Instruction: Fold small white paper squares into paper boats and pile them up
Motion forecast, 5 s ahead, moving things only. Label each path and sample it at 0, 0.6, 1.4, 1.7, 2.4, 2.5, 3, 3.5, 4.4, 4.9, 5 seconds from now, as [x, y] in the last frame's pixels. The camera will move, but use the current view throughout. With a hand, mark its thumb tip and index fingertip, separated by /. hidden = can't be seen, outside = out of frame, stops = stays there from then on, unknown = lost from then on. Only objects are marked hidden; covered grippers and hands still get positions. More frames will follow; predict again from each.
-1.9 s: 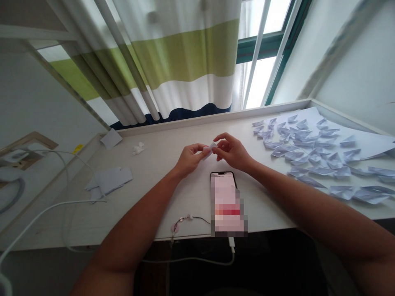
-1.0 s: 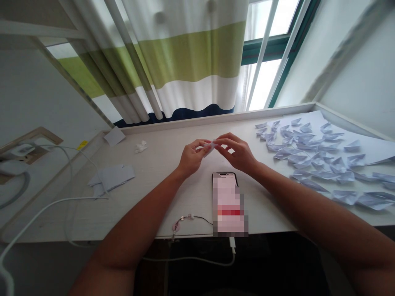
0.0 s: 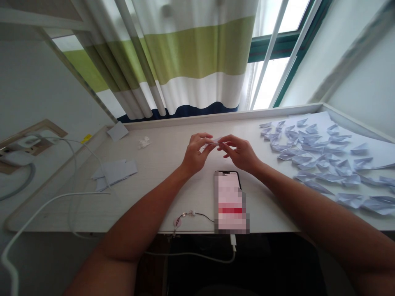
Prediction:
left hand: [216, 144]/[215, 146] [220, 147]/[216, 148] [220, 146]/[214, 147] [219, 147]/[216, 149] [213, 142]/[209, 140] [213, 141]/[210, 138] [214, 141]/[211, 144] [215, 141]/[209, 143] [218, 145]/[215, 145] stops

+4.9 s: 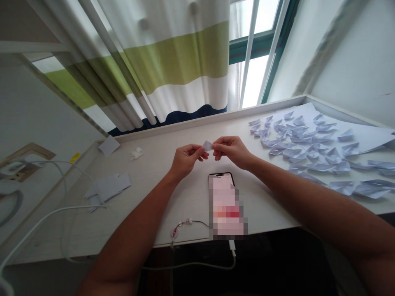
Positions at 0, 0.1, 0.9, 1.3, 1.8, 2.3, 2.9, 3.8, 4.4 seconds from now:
left hand: [209, 148]/[206, 150] [208, 148]/[205, 150] [211, 158]/[210, 146] [212, 154]/[208, 144] [215, 155]/[212, 148] [209, 153]/[210, 150] [210, 148]/[204, 142] [209, 155]/[213, 145] [209, 152]/[211, 141]
right hand: [208, 147]/[212, 150] [208, 147]/[212, 150] [206, 151]/[212, 155] [205, 154]/[205, 152] [206, 151]/[208, 152] [207, 155]/[204, 150] [208, 152]/[202, 152] [209, 153]/[209, 152] [212, 152]/[213, 150]

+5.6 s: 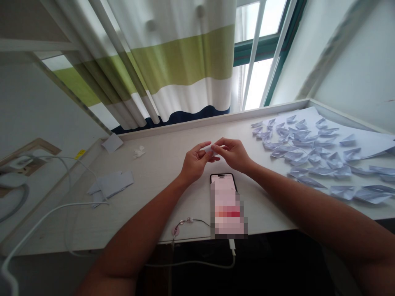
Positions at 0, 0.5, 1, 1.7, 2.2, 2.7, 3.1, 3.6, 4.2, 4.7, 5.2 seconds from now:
left hand: [217, 151]/[213, 143] [218, 151]/[210, 147] [219, 151]/[214, 155] [212, 146]/[209, 150] [212, 148]/[211, 148] [212, 149]/[207, 145] [214, 149]/[210, 147] [214, 150]/[210, 150] stops
right hand: [209, 146]/[212, 151] [211, 144]/[214, 154] [212, 145]/[216, 152] [210, 149]/[210, 146] [206, 152]/[207, 150] [208, 150]/[208, 148] [207, 152]/[209, 151] [208, 153]/[211, 152] [209, 155]/[209, 154] [211, 154]/[210, 153] [210, 149]/[212, 154]

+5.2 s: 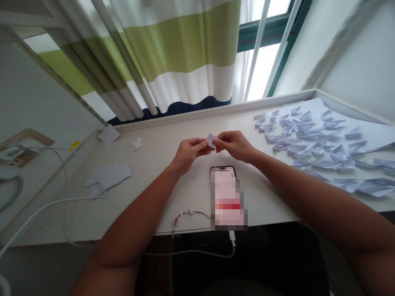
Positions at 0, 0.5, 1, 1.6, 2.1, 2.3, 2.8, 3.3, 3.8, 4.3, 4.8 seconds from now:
left hand: [211, 140]/[211, 143] [216, 142]/[212, 148] [212, 139]/[210, 139] [211, 142]/[208, 139] [214, 139]/[209, 139] [214, 139]/[208, 136] [212, 138]/[210, 141] [214, 140]/[212, 145] [217, 144]/[212, 148] stops
right hand: [211, 140]/[213, 146] [209, 143]/[215, 149] [211, 142]/[210, 142] [211, 145]/[208, 146] [210, 141]/[214, 143] [210, 141]/[213, 139] [210, 140]/[211, 145] [211, 140]/[211, 145] [210, 141]/[214, 147] [210, 140]/[210, 137] [209, 142]/[212, 139]

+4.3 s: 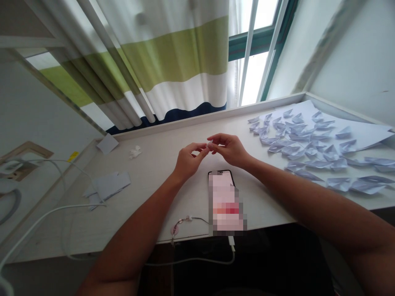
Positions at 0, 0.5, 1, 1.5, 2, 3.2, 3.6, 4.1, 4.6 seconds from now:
left hand: [212, 149]/[208, 146] [212, 152]/[211, 144] [210, 148]/[208, 143] [211, 147]/[204, 140] [212, 148]/[210, 148] [213, 151]/[205, 153] [209, 146]/[200, 150] [207, 147]/[201, 145] [210, 147]/[207, 149]
right hand: [206, 146]/[206, 143] [205, 147]/[208, 144] [207, 148]/[202, 146] [208, 146]/[207, 149] [204, 148]/[208, 152] [210, 137]/[211, 141] [210, 137]/[213, 141] [206, 148]/[210, 143] [205, 148]/[209, 140]

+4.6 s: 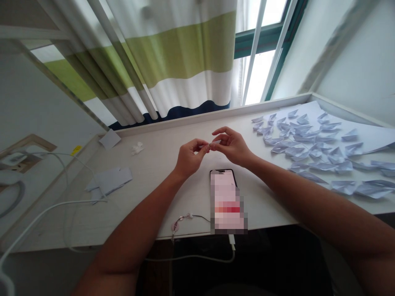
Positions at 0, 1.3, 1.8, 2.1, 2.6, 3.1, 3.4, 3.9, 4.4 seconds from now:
small folded white paper boat: [211, 146] [210, 149] [210, 153] [211, 153] [209, 150] [248, 131] [256, 113] [256, 112] hidden
left hand: [213, 145]/[210, 147] [212, 148]/[208, 147] [209, 152]/[210, 151] [209, 153]/[212, 149] [211, 150]/[210, 147] [244, 138]/[245, 138] [248, 121]/[251, 122] [250, 117]/[253, 117] [175, 130]/[175, 131]
right hand: [208, 146]/[213, 138] [207, 148]/[207, 147] [209, 152]/[206, 149] [210, 153]/[206, 149] [211, 151]/[208, 149] [249, 133]/[250, 130] [257, 108]/[259, 109] [256, 112]/[257, 114] [195, 124]/[197, 125]

